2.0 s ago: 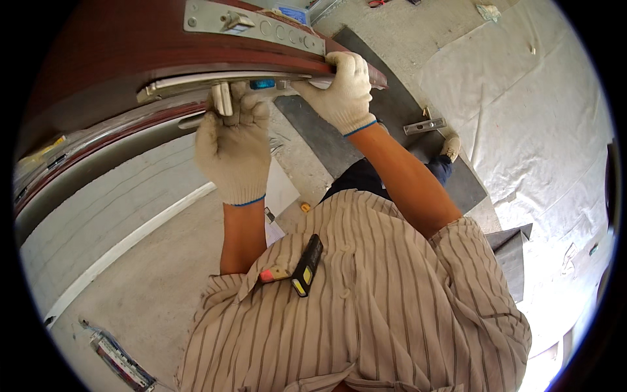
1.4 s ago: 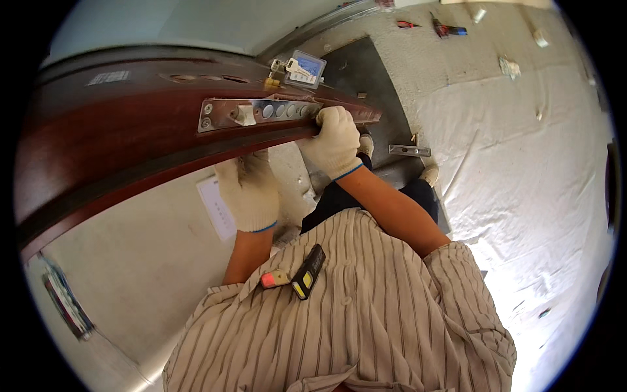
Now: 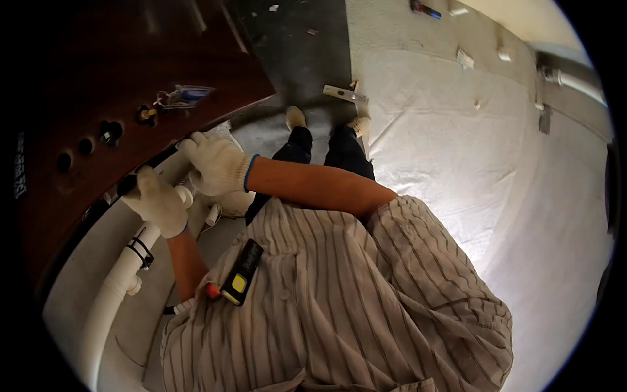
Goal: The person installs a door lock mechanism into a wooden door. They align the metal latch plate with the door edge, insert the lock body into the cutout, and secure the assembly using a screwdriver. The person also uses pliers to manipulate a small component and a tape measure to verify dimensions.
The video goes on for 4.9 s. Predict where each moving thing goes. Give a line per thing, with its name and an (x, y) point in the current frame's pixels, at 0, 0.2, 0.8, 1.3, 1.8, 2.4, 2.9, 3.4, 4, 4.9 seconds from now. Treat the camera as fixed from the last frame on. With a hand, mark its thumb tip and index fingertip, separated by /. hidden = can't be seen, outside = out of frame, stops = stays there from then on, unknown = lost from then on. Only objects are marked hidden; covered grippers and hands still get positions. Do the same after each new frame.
dark red wooden door: (127, 88) (88, 98) (74, 192) (76, 196) (86, 154) (212, 87) (262, 58) (261, 61) (260, 61) (93, 169)
keys with blue tag: (184, 96) (184, 96) (169, 137) (162, 153) (226, 97) (376, 112) (394, 93) (387, 86) (400, 84) (400, 84)
metal lever handle plate: (345, 94) (345, 94) (345, 94) (345, 94) (345, 94) (345, 94) (345, 94) (345, 94) (359, 68) (242, 94)
left hand: (145, 166)/(138, 156) (167, 120)/(136, 127) (141, 162)/(132, 165) (142, 163)/(129, 166) (149, 158)/(125, 167) (196, 158)/(175, 165) (333, 84)/(321, 76) (343, 69)/(333, 65) (327, 90)/(318, 88) (144, 180)/(133, 174)
right hand: (198, 172)/(195, 149) (215, 144)/(205, 130) (139, 126)/(159, 127) (139, 136)/(154, 132) (215, 57)/(219, 68) (376, 95)/(377, 98) (390, 81)/(392, 83) (386, 75)/(392, 74) (378, 102)/(380, 102) (326, 85)/(327, 94)

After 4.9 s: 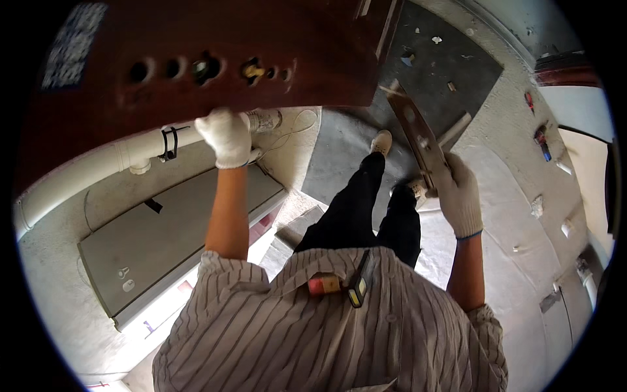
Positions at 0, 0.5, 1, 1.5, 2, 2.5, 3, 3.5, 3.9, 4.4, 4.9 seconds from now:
dark red wooden door: (186, 54) (163, 48) (162, 38) (168, 21) (170, 21) (183, 6) (174, 18) (174, 20) (166, 31) outside outside
metal lever handle plate: (419, 137) (328, 172) (257, 117) (235, 71) (254, 66) (274, 46) (244, 51) (288, 31) (278, 44) (238, 57) (248, 58)
left hand: (225, 103)/(219, 89) (259, 95)/(234, 67) (281, 95)/(248, 70) (294, 94)/(264, 73) (317, 101)/(264, 72) (335, 87)/(253, 83) (327, 78)/(245, 88) (325, 79)/(251, 90) (323, 81)/(248, 97) (303, 84)/(239, 87) (301, 86)/(239, 89)
right hand: (440, 158)/(431, 161) (425, 153)/(417, 155) (312, 73)/(326, 102) (215, 12)/(240, 55) (226, 9)/(267, 47) (246, 8)/(295, 10) (188, 24)/(265, 18) unknown

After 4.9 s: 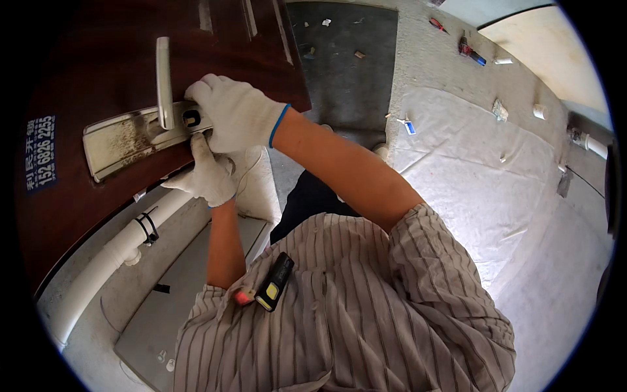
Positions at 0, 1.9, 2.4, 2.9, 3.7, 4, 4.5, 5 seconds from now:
dark red wooden door: (127, 78) (225, 100) (221, 102) (218, 103) (113, 55) outside outside outside
metal lever handle plate: (152, 132) (384, 117) (375, 109) stops
metal handle plate with spindle and screws: hidden hidden hidden hidden hidden (242, 20) (317, 4) (308, 9)
small blue lock cylinder guard: hidden hidden hidden hidden hidden (266, 63) (301, 52) (293, 51)
left hand: (196, 132)/(162, 157) (129, 199)/(119, 191) unknown
right hand: (209, 130)/(196, 95) (385, 134)/(392, 129) (375, 125)/(382, 125) (366, 141)/(370, 137) (216, 192)/(256, 100) (255, 114)/(348, 39) (325, 68)/(399, 24) (313, 72)/(386, 23)

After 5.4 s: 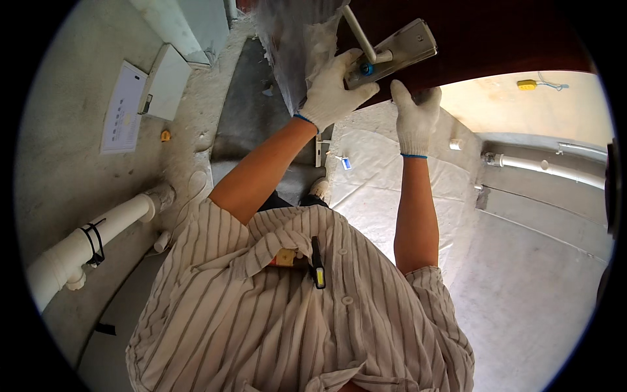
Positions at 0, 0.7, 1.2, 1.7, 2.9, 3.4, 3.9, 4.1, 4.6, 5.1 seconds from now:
dark red wooden door: (446, 39) (423, 49) (371, 58) (358, 61) (345, 65) (343, 72) (348, 80) stops
metal handle plate with spindle and screws: (387, 55) (386, 53) (370, 56) (353, 56) (291, 61) (250, 88) (257, 119) (259, 121) (269, 135) (256, 133)
small blue lock cylinder guard: (367, 69) (362, 67) (349, 64) (340, 64) (305, 79) (272, 102) (279, 128) (292, 132) (311, 143) (326, 145)
left hand: (371, 80)/(361, 52) (367, 34)/(365, 40) (342, 26)/(350, 30) (326, 22)/(339, 26) (267, 35)/(289, 38) (215, 58)/(251, 54) (241, 98)/(259, 90) (240, 101)/(272, 99) (249, 114)/(281, 117) (261, 127)/(269, 119)
right hand: (395, 83)/(417, 73) (393, 81)/(415, 72) (390, 81)/(419, 74) (389, 81)/(420, 74) (397, 80)/(423, 72) (397, 80)/(420, 67) (345, 138)/(351, 126) (304, 145)/(318, 137) (302, 143)/(315, 144) (344, 140)/(328, 136)

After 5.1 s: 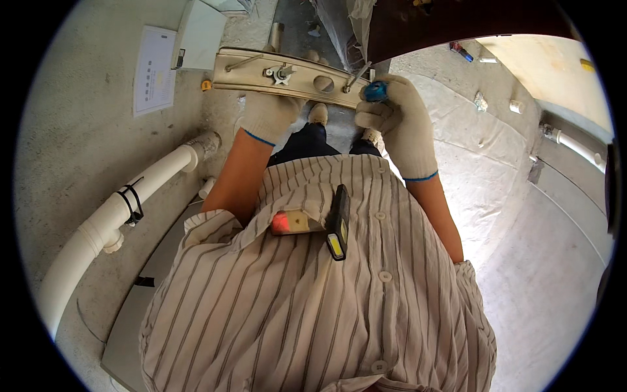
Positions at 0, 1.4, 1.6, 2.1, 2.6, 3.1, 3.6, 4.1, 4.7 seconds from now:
metal handle plate with spindle and screws: (289, 76) (271, 153) (281, 156) (289, 133) (287, 126) (287, 126) (287, 126) (287, 126) hidden
small blue lock cylinder guard: (374, 92) (385, 142) (396, 171) (383, 151) (361, 141) (389, 146) (427, 155) (495, 129) hidden
left hand: (296, 69)/(308, 59) (262, 152)/(267, 146) (272, 151)/(277, 150) (284, 125)/(283, 127) (327, 142)/(323, 140) (366, 153)/(370, 156) (434, 153)/(429, 147) (503, 132)/(498, 130) (479, 34)/(477, 39)
right hand: (398, 87)/(377, 81) (392, 136)/(384, 136) (400, 163)/(396, 165) (389, 146)/(385, 147) (368, 138)/(363, 137) (373, 154)/(371, 154) (441, 158)/(437, 154) (500, 139)/(494, 137) (502, 82)/(498, 85)

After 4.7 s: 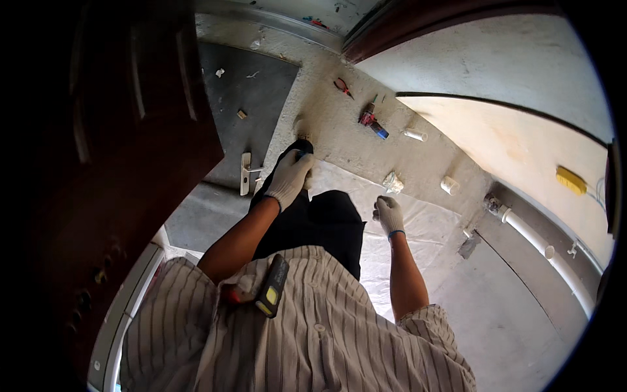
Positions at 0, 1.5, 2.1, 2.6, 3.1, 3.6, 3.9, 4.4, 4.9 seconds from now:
small blue lock cylinder guard: hidden (288, 129) (322, 144) (306, 130) (277, 104) (258, 69) (259, 64) hidden hidden
red-handled pliers: (343, 87) (341, 94) (333, 132) (348, 100) (330, 107) (324, 84) (327, 80) (320, 96) (330, 107)
left hand: (311, 157)/(309, 164) (297, 128)/(293, 126) (329, 141)/(324, 143) (321, 128)/(315, 135) (260, 108)/(281, 90) (247, 70)/(257, 53) (249, 65)/(257, 46) (232, 48)/(264, 52) (262, 51)/(287, 63)
right hand: (379, 198)/(376, 198) (339, 100)/(345, 102) (340, 122)/(335, 120) (343, 120)/(338, 118) (333, 123)/(331, 116) (333, 100)/(315, 69) (332, 99)/(321, 71) (319, 118)/(312, 94) (329, 128)/(323, 102)

